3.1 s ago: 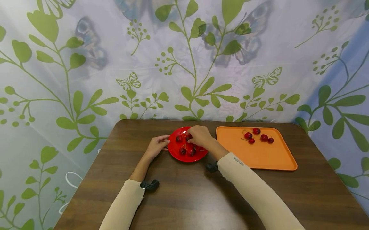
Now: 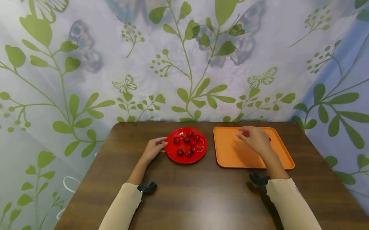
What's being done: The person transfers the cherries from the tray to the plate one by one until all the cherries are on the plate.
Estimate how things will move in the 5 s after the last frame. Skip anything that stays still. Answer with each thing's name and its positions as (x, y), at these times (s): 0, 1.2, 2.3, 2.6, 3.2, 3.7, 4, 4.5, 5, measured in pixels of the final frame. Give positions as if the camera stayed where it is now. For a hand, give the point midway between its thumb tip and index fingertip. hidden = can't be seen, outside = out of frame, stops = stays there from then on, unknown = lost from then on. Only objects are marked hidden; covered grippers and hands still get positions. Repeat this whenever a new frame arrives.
pair of red cherries: (246, 133) (247, 134) (247, 131) (245, 130) (234, 130) (223, 133) (218, 135) (205, 140) (196, 140)
right hand: (241, 133) (249, 135) (248, 132) (249, 128) (239, 128) (228, 132) (222, 134) (208, 140) (195, 140)

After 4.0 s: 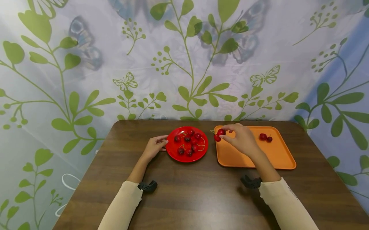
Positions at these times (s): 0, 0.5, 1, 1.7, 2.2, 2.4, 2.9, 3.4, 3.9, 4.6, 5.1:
pair of red cherries: (220, 135) (206, 139) (197, 139) (191, 140) (188, 142) (187, 142) (185, 145) stops
right hand: (224, 134) (210, 140) (197, 139) (190, 140) (187, 144) (187, 145) (187, 146) (192, 144) (202, 143) (224, 141) (240, 136)

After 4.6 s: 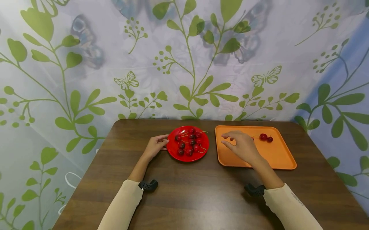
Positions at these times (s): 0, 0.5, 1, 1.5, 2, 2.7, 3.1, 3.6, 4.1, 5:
dark red cherry: (263, 137) (263, 137) (263, 137) (263, 137) (264, 136) (262, 139) (260, 140) (261, 137) (252, 134) (226, 143)
right hand: (225, 141) (241, 136) (255, 133) (263, 134) (267, 138) (265, 140) (262, 141) (264, 139) (254, 136) (228, 144)

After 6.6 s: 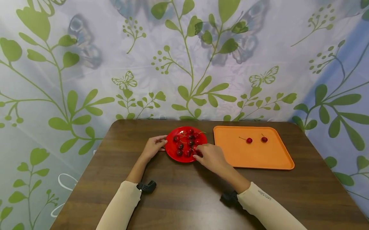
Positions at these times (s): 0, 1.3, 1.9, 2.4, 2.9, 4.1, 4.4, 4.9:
dark red cherry: (198, 152) (185, 152) stops
right hand: (197, 154) (193, 154) (204, 152) (218, 148) (230, 141) (252, 138) (252, 140) (251, 142)

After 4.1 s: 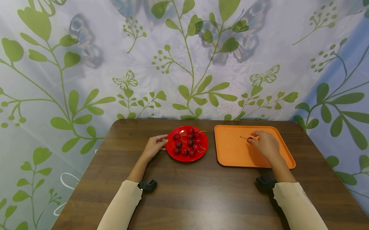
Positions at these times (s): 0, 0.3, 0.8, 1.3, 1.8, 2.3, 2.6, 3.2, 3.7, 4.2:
small red cherry with long stem: (250, 139) (250, 140) (250, 141) (249, 141) (249, 142) (249, 139) (249, 138) (242, 135) (232, 138) (217, 142)
right hand: (253, 137) (253, 140) (252, 142) (252, 143) (252, 144) (252, 142) (252, 140) (246, 137) (236, 140) (219, 145)

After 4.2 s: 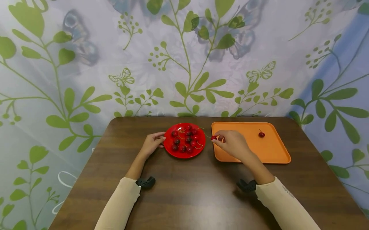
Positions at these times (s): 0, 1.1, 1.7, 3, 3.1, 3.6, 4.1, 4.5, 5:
small red cherry with long stem: (214, 138) (188, 138) (183, 139) stops
right hand: (216, 141) (190, 140) (188, 141) (195, 138) (197, 138) (213, 139) (227, 137) (237, 132) (249, 129)

